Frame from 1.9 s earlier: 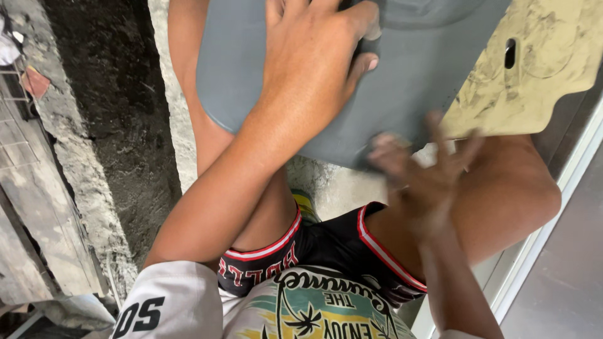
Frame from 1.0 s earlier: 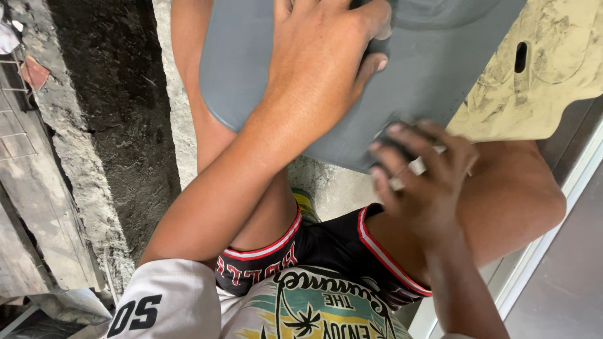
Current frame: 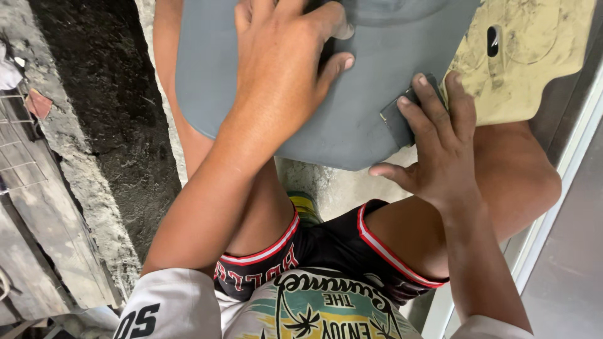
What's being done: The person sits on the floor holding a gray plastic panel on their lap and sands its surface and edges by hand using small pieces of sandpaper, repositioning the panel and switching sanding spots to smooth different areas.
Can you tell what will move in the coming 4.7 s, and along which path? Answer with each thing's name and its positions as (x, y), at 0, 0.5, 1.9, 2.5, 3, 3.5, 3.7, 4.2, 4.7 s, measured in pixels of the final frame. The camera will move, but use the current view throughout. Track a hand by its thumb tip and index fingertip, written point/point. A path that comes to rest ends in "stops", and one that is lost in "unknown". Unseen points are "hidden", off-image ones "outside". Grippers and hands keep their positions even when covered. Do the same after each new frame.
gray plastic panel: (318, 55) (316, 52) (310, 52) (312, 50) (314, 54) (313, 56) (310, 57) (309, 55) (307, 47)
dark folded sandpaper piece: (413, 111) (368, 140) (361, 155) (411, 108) (344, 128) (327, 154) (390, 120) (401, 118) (418, 115)
left hand: (348, 59)/(342, 30) (348, 58)/(341, 27) (329, 66)/(323, 30) (327, 66)/(322, 34) (333, 68)/(321, 35) (331, 68)/(323, 35) (325, 70)/(316, 39) (317, 72)/(313, 34) (365, 83)/(364, 37)
right hand: (375, 168)/(411, 104) (351, 180)/(359, 133) (377, 177)/(344, 154) (396, 139)/(387, 100) (340, 162)/(335, 126) (343, 171)/(327, 142) (383, 149)/(366, 118) (394, 150)/(389, 115) (427, 132)/(423, 107)

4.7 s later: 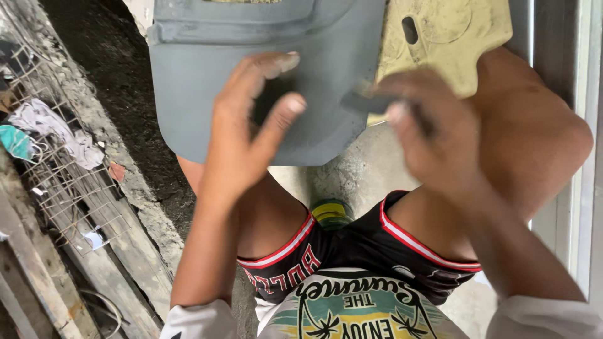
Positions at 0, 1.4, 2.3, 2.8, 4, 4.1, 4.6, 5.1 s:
dark folded sandpaper piece: (377, 102) (344, 90) (359, 126) (350, 104) (331, 119) (302, 53) (322, 135) (321, 150)
left hand: (302, 92)/(289, 58) (342, 126)/(365, 98) (349, 131)/(372, 117) (331, 120)/(356, 108) (305, 135)/(337, 125) (306, 125)/(337, 109) (304, 165)/(331, 133) (304, 172)/(330, 141)
right hand: (391, 115)/(378, 94) (428, 38)/(410, 39) (448, 32)/(415, 39) (447, 32)/(414, 44) (449, 35)/(418, 41) (449, 36)/(416, 43) (448, 38)/(415, 42) (449, 41)/(414, 48)

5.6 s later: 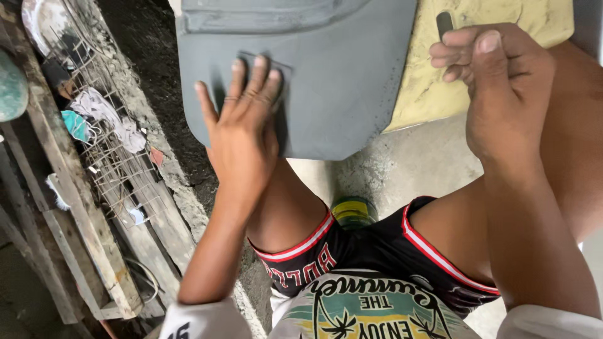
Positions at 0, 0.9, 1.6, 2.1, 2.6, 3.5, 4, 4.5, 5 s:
gray plastic panel: (297, 64) (297, 64) (297, 64) (303, 63) (316, 72) (308, 74) (309, 81) (310, 72) (309, 72)
dark folded sandpaper piece: (262, 80) (296, 76) (428, 64) (363, 67) (383, 35) (360, 67) (373, 41) (347, 24) (403, 60)
left hand: (280, 124)/(298, 81) (291, 130)/(307, 91) (404, 64)/(410, 44) (183, 44)/(179, 37) (265, 49)/(242, 17) (260, 54)/(240, 23) (261, 55)/(239, 23) (264, 49)/(217, 1) (267, 45)/outside
right hand: (489, 41)/(453, 46) (495, 29)/(462, 41) (465, 49)/(468, 29) (385, 95)/(354, 86) (417, 61)/(376, 56) (383, 102)/(354, 87) (378, 90)/(354, 60) (357, 73)/(333, 37) (425, 97)/(396, 77)

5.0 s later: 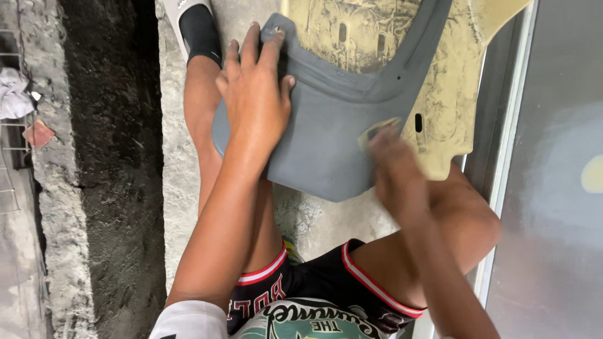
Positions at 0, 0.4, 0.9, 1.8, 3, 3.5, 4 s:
dark folded sandpaper piece: (381, 137) (375, 155) (396, 162) (399, 160) (379, 194) (379, 178) (362, 192)
left hand: (287, 82)/(276, 35) (273, 79)/(269, 44) (395, 148)/(401, 120) (337, 141)/(355, 106) (331, 144)/(348, 112) stops
right hand: (386, 165)/(376, 146) (379, 182)/(369, 163) (409, 160)/(430, 146) (384, 183)/(392, 158) (366, 209)/(370, 188) (364, 196)/(366, 173) (359, 210)/(357, 187)

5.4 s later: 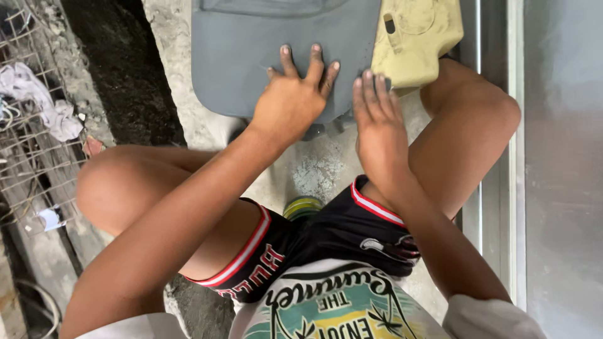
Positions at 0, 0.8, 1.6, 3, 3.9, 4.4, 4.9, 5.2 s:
dark folded sandpaper piece: (375, 89) (389, 60) (374, 114) (383, 102) (385, 108) (383, 113) (368, 113) (388, 60)
left hand: (310, 96)/(332, 62) (317, 95)/(332, 56) (335, 64)/(338, 60) (327, 74)/(328, 70) (326, 74)/(330, 72) (328, 71)/(332, 69) (329, 75)/(332, 73) (327, 67)/(331, 64)
right hand: (370, 112)/(359, 68) (387, 99)/(373, 50) (370, 136)/(362, 91) (379, 125)/(372, 78) (378, 136)/(372, 86) (378, 141)/(371, 93) (370, 141)/(361, 94) (386, 106)/(371, 57)

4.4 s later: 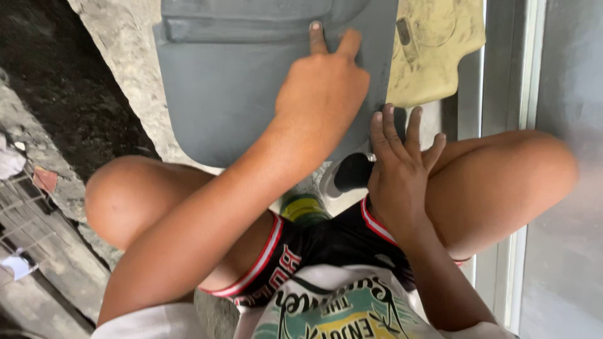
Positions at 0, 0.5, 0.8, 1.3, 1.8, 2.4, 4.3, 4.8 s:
gray plastic panel: (278, 73) (278, 70) (279, 70) (277, 69) (280, 70) (279, 69) (286, 81) (268, 61)
dark folded sandpaper piece: (391, 127) (376, 128) (394, 65) (385, 56) (375, 77) (447, 54) (376, 77) (374, 80)
left hand: (327, 83)/(331, 79) (327, 87)/(330, 83) (325, 79)/(330, 74) (323, 83)/(330, 76) (328, 91)/(335, 70) (324, 78)/(335, 71) (132, 120)/(70, 66) (272, 143)/(300, 86)
right hand: (386, 156)/(377, 106) (378, 157)/(366, 108) (393, 117)/(375, 63) (363, 111)/(380, 58) (352, 110)/(383, 56) (448, 65)/(453, 42) (388, 99)/(366, 76) (393, 98)/(368, 77)

